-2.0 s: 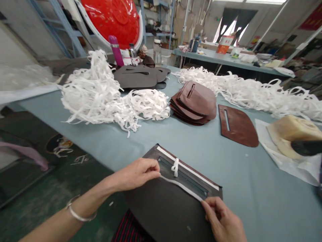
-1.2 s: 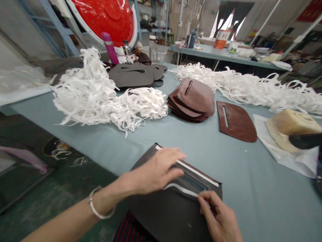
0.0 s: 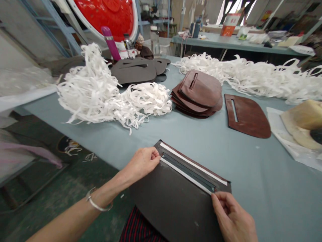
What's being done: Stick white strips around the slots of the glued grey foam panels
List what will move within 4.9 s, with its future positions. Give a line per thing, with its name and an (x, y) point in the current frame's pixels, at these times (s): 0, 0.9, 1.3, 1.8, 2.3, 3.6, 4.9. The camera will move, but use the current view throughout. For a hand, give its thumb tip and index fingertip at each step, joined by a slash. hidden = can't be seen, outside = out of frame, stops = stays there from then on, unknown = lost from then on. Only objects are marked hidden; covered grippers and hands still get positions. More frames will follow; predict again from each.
grey foam panel with slot: (179, 198) (179, 198) (179, 198) (173, 183) (170, 173) (165, 177) (172, 183)
white strip: (186, 176) (180, 174) (180, 168) (177, 161) (177, 152) (192, 171) (181, 162)
left hand: (157, 157)/(158, 160) (154, 175)/(172, 167) (157, 169)/(174, 163) (163, 151)/(160, 136) (159, 146)/(158, 139) (159, 148)/(167, 143) (167, 158)/(178, 157)
right hand: (213, 196)/(214, 201) (219, 195)/(219, 203) (206, 187)/(199, 175) (184, 168)/(184, 165) (186, 165)/(188, 168) (174, 152)/(167, 149) (200, 192)/(194, 179)

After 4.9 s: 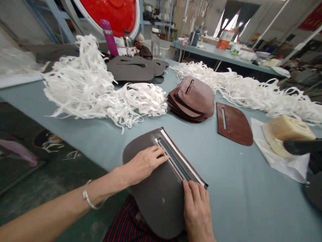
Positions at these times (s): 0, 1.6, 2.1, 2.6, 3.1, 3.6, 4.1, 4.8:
grey foam panel with slot: (162, 185) (183, 163) (184, 159) (179, 177) (160, 154) stops
white strip: (172, 165) (147, 157) stops
white strip: hidden hidden (141, 124) (203, 158) (184, 174) (167, 173) (155, 176) (154, 169)
left hand: (159, 160)/(170, 159) (138, 132)/(140, 124) (135, 124)/(139, 117) (155, 156)/(160, 147) (187, 166)/(191, 166) (164, 161)/(168, 160) (140, 165)/(136, 169) (126, 154)/(127, 157)
right hand: (188, 195)/(184, 182) (167, 160)/(167, 156) (149, 127)/(147, 129) (207, 160)/(206, 166) (180, 166)/(182, 168) (173, 172)/(171, 176) (174, 181)/(170, 183) (177, 182)/(181, 188)

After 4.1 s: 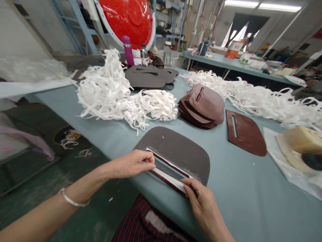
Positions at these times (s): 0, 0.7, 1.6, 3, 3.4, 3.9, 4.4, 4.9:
white strip: (169, 177) (166, 171) (166, 169) (168, 162) (165, 161) (180, 177) (174, 171) (176, 170)
left hand: (155, 165)/(151, 169) (141, 154)/(141, 157) (142, 156)/(145, 156) (155, 160)/(158, 153) (155, 161)/(155, 154) (154, 160)/(157, 153) (156, 162)/(158, 153) (157, 161)/(158, 154)
right hand: (187, 184)/(182, 186) (188, 186)/(191, 193) (192, 185)/(192, 192) (185, 169)/(184, 172) (173, 164)/(175, 166) (162, 162)/(158, 159) (196, 202)/(191, 189) (203, 197)/(198, 194)

